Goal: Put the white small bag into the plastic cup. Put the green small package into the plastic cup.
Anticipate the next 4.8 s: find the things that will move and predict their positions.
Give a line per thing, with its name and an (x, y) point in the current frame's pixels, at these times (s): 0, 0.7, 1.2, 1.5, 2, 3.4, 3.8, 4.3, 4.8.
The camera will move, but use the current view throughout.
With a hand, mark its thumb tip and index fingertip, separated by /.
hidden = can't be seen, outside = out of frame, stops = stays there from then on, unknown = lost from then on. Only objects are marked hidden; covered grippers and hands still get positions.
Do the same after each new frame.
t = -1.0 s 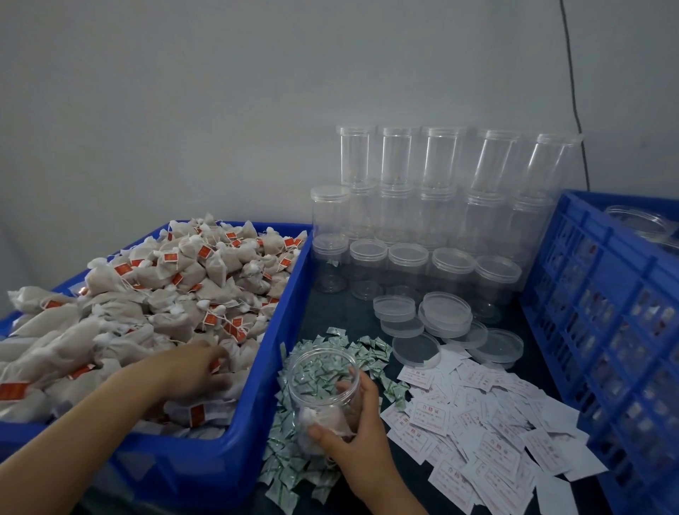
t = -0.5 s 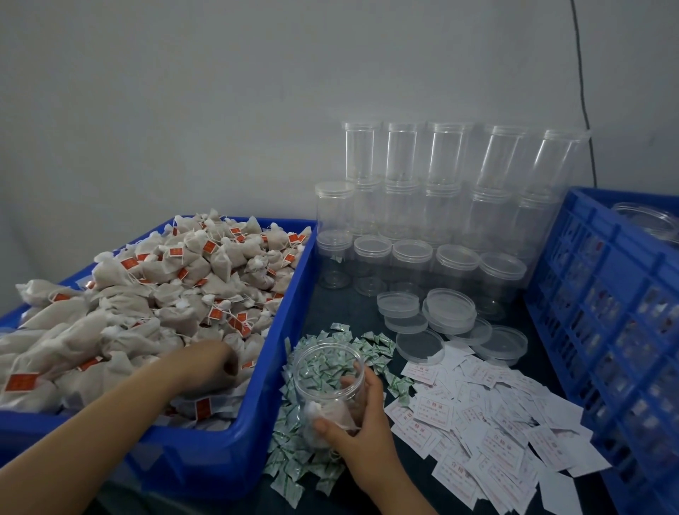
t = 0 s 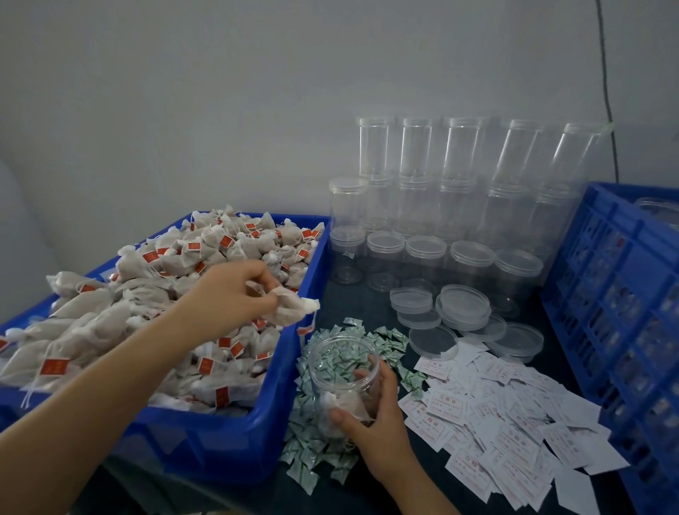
clear plastic jar: (346, 387) (345, 388) (344, 388) (345, 385) (346, 384) (373, 379) (434, 418) (415, 426) (417, 427)
small white bag with orange tag: (289, 308) (337, 378) (336, 377) (336, 375) (335, 375) hidden hidden hidden hidden
small white bag with orange tag: hidden hidden hidden hidden (268, 277) (378, 380) (441, 416) (421, 429) (424, 430)
left hand: (281, 297)/(275, 296) (349, 338)/(340, 338) (252, 370)/(249, 352) (249, 362)/(236, 358) (282, 295)/(272, 261) (375, 272)/(374, 290) (377, 363)/(370, 349) (355, 346)/(360, 353) (410, 350)/(409, 356)
right hand: (321, 421)/(363, 352) (322, 420)/(361, 355) (324, 420)/(364, 354) (325, 419)/(364, 355) (325, 416)/(363, 353) (351, 414)/(387, 352) (408, 452)/(446, 393) (396, 469)/(432, 398) (393, 468)/(431, 397)

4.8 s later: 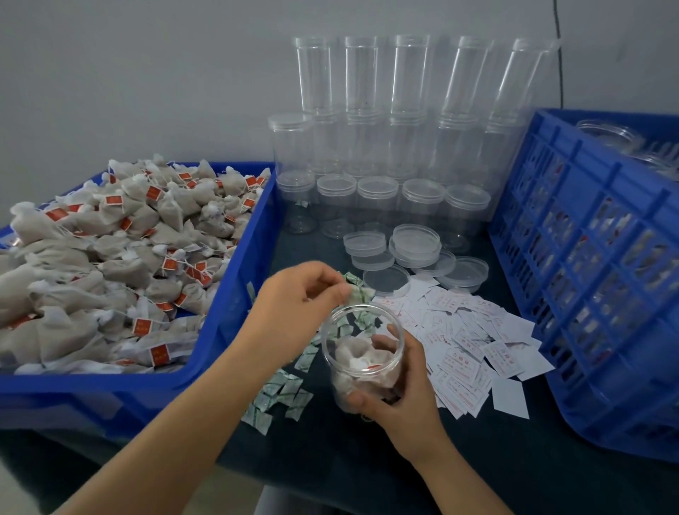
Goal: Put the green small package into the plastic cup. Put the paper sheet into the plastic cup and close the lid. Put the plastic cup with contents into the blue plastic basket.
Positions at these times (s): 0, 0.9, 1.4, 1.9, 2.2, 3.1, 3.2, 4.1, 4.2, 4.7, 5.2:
clear plastic jar: (364, 359) (407, 355) (468, 348) (465, 348) (465, 352) (468, 353) (469, 351) (465, 343) (476, 337) outside outside
small white bag with orange tag: (370, 361) (413, 358) (471, 351) (470, 353) (469, 355) hidden hidden hidden hidden hidden hidden
white paper slip with red print: hidden hidden hidden (387, 285) (401, 296) (491, 336) (488, 337) (465, 336) hidden hidden hidden
left hand: (352, 286)/(351, 291) (380, 275)/(378, 261) (393, 305)/(376, 287) (384, 269)/(382, 267) (408, 280)/(401, 286) (493, 315)/(486, 319) (489, 318)/(479, 323) (472, 405)/(462, 313) (480, 394)/(471, 317) (663, 274)/(594, 170) (608, 266)/(594, 238)
right hand: (341, 400)/(378, 330) (383, 397)/(424, 328) (444, 388)/(481, 332) (436, 383)/(481, 332) (439, 382)/(482, 329) (438, 377)/(478, 326) (439, 378)/(479, 326) (436, 379)/(478, 327) (454, 362)/(498, 294) (678, 180)/(587, 75) outside

